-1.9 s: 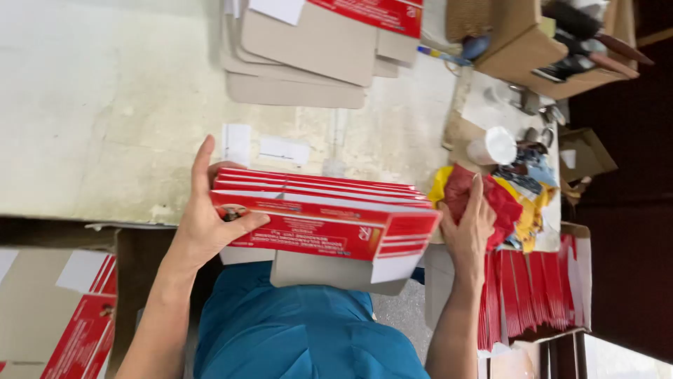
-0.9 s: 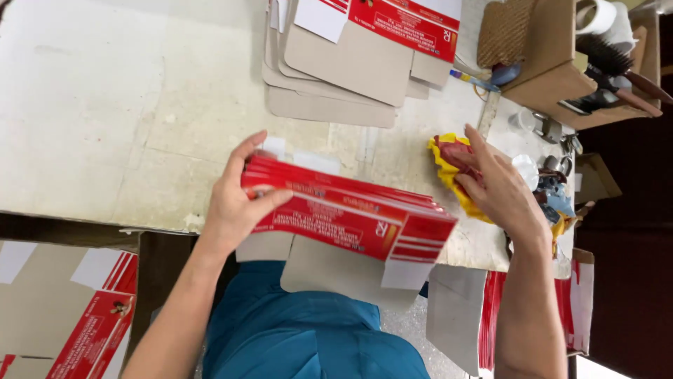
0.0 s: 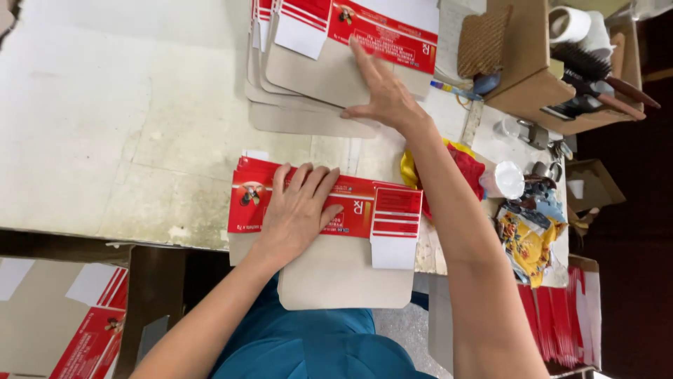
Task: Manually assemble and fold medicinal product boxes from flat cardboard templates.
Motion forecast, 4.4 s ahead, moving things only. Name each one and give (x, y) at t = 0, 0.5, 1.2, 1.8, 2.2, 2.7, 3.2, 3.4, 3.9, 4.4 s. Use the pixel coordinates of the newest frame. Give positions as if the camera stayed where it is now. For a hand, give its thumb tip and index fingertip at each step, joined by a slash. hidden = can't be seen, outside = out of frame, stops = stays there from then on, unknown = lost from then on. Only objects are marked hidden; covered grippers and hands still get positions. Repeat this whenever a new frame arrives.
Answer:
stack of folded red cartons: (331, 226) (241, 217) stops
red and white medicine carton: (352, 44) (318, 199) (397, 256) (333, 249) (329, 233) (338, 233) (329, 225) (333, 223) (336, 227) (330, 230)
left hand: (340, 208)/(333, 168) (331, 209)/(327, 169) (284, 184)/(275, 140) (267, 196)/(278, 174) (269, 201)/(248, 144) (304, 241)/(257, 185) (297, 239)/(256, 185) (302, 232)/(260, 186) (305, 234)/(263, 183) (306, 232)/(264, 201)
right hand: (342, 114)/(358, 33) (336, 271)/(311, 230) (525, 196)/(593, 154) (397, 219)/(460, 179) (373, 215)/(424, 175) (417, 194)/(437, 165) (510, 189)/(499, 173) (526, 190)/(518, 168) (441, 187)/(433, 176) (341, 196)/(328, 174)

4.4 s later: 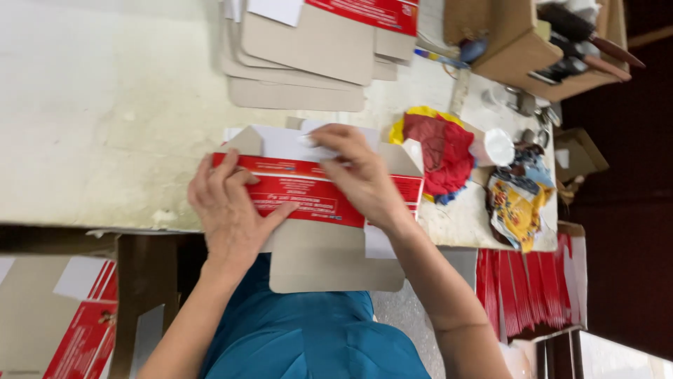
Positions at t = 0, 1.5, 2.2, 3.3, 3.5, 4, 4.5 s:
red and white medicine carton: (316, 200) (368, 218) (315, 199) (193, 176) stops
red and white medicine carton: (326, 26) (326, 26) (326, 26) (312, 176) (309, 191) (381, 204) (311, 209)
left hand: (292, 205)/(246, 173) (366, 216)/(353, 217) (281, 157)/(259, 150) (301, 176)/(281, 126) (267, 160)/(248, 112) (284, 155)/(257, 101) (231, 169)/(265, 146)
right hand: (326, 165)/(311, 141) (337, 169)/(317, 91) (364, 157)/(383, 122) (419, 146)/(474, 89) (424, 150)/(480, 102) (504, 189)/(571, 131) (377, 185)/(428, 138)

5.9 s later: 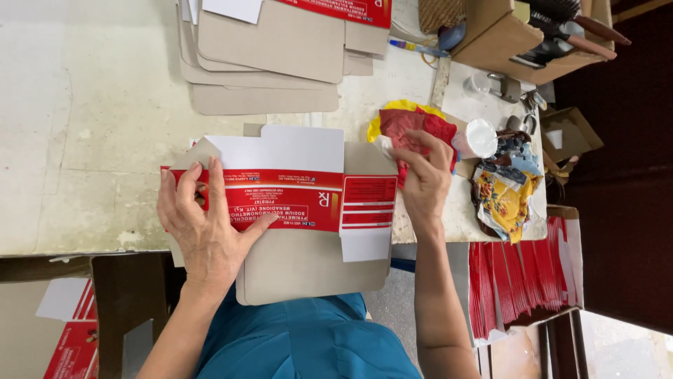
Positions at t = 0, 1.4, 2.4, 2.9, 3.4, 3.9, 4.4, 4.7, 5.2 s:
red and white medicine carton: (294, 205) (302, 226) (314, 227) (277, 202) (261, 213) (162, 212) stops
red and white medicine carton: (289, 26) (289, 26) (289, 26) (289, 26) outside (302, 180) (340, 223) (335, 233) (293, 242)
left hand: (277, 221)/(216, 164) (308, 153)/(318, 108) (329, 218)/(306, 219) (305, 193)/(286, 140) (304, 194)/(283, 141) (278, 194)/(266, 157) (264, 170)/(238, 116) (230, 181)/(236, 153) (221, 223)/(254, 168)
right hand: (411, 164)/(392, 152) (390, 201)/(461, 157) (397, 189)/(384, 110) (330, 135)/(332, 85) (306, 48)/(275, 9) (394, 145)/(438, 108) (469, 181)/(531, 109) (444, 194)/(493, 116) (383, 204)/(426, 137)

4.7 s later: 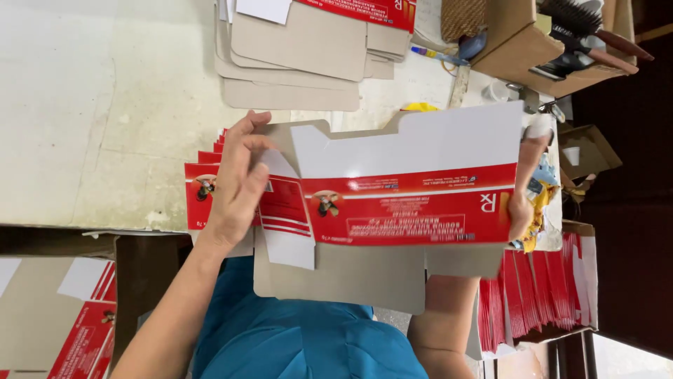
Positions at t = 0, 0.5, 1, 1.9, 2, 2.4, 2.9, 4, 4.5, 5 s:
red and white medicine carton: (384, 211) (339, 220) (316, 204) (324, 207) (324, 205) (325, 206) (330, 202) (319, 223) (335, 232) (347, 243)
left hand: (269, 169)/(273, 143) (262, 206)/(289, 159) (231, 186)/(200, 135) (292, 227)/(238, 175) (292, 225)/(239, 175) (295, 222)/(244, 168) (301, 218)/(250, 165) (332, 205)/(349, 160) (350, 203)/(341, 185) (364, 231)/(356, 227)
right hand: (476, 192)/(529, 118) (413, 200)/(456, 137) (357, 196)/(411, 151) (484, 154)/(476, 138) (490, 157)/(481, 143) (462, 158)/(464, 142) (432, 169)/(426, 162) (399, 196)/(470, 173) (382, 237)/(417, 154) (339, 168)/(304, 107)

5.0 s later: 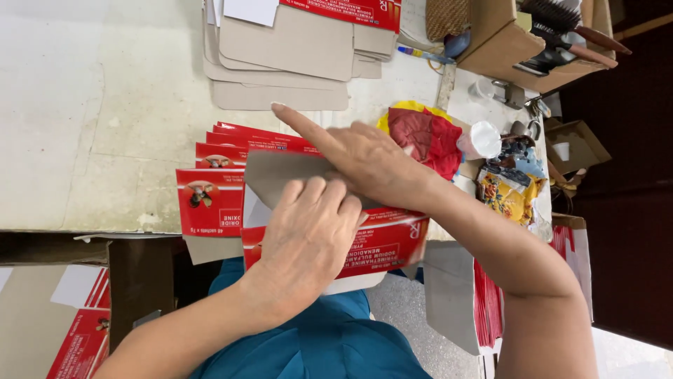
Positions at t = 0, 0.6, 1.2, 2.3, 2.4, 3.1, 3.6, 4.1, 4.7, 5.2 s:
red and white medicine carton: (336, 232) (295, 205) (294, 210) (190, 193) stops
red and white medicine carton: (307, 23) (307, 23) (304, 12) (371, 199) (367, 208) (292, 202) (312, 202) (308, 202) (303, 203) (298, 209)
left hand: (354, 221)/(345, 218) (274, 170)/(265, 153) (313, 190)/(298, 140) (244, 158)/(230, 117) (273, 164)/(254, 117) (216, 164)/(185, 125) (262, 189)/(229, 145) (290, 214)/(232, 160) (287, 208)/(229, 169) (283, 211)/(229, 186)
right hand: (327, 163)/(289, 102) (368, 155)/(386, 115) (299, 82)/(293, 7) (502, 158)/(578, 117) (490, 173)/(544, 116) (344, 190)/(395, 146) (355, 188)/(414, 143) (433, 157)/(428, 144) (392, 155)/(387, 140) (312, 180)/(280, 159)

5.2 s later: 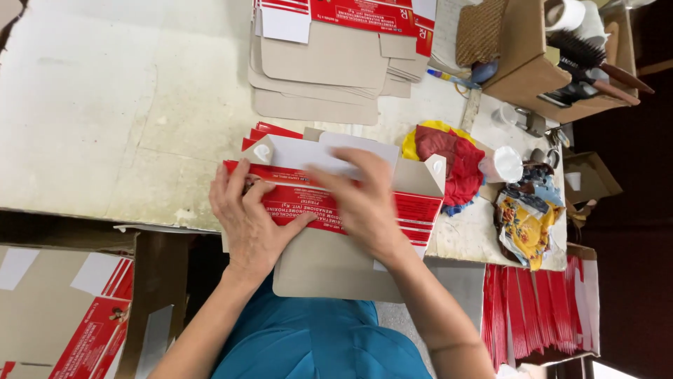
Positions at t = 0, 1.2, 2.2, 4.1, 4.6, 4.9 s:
red and white medicine carton: (331, 211) (365, 231) (330, 207) (320, 191) (316, 181) (302, 182)
left hand: (312, 214)/(266, 186) (385, 227)/(369, 229) (336, 202)/(320, 139) (332, 194)/(325, 128) (323, 179)/(320, 122) (301, 173)/(295, 124)
right hand: (344, 185)/(319, 163) (364, 174)/(343, 111) (390, 171)/(391, 130) unknown

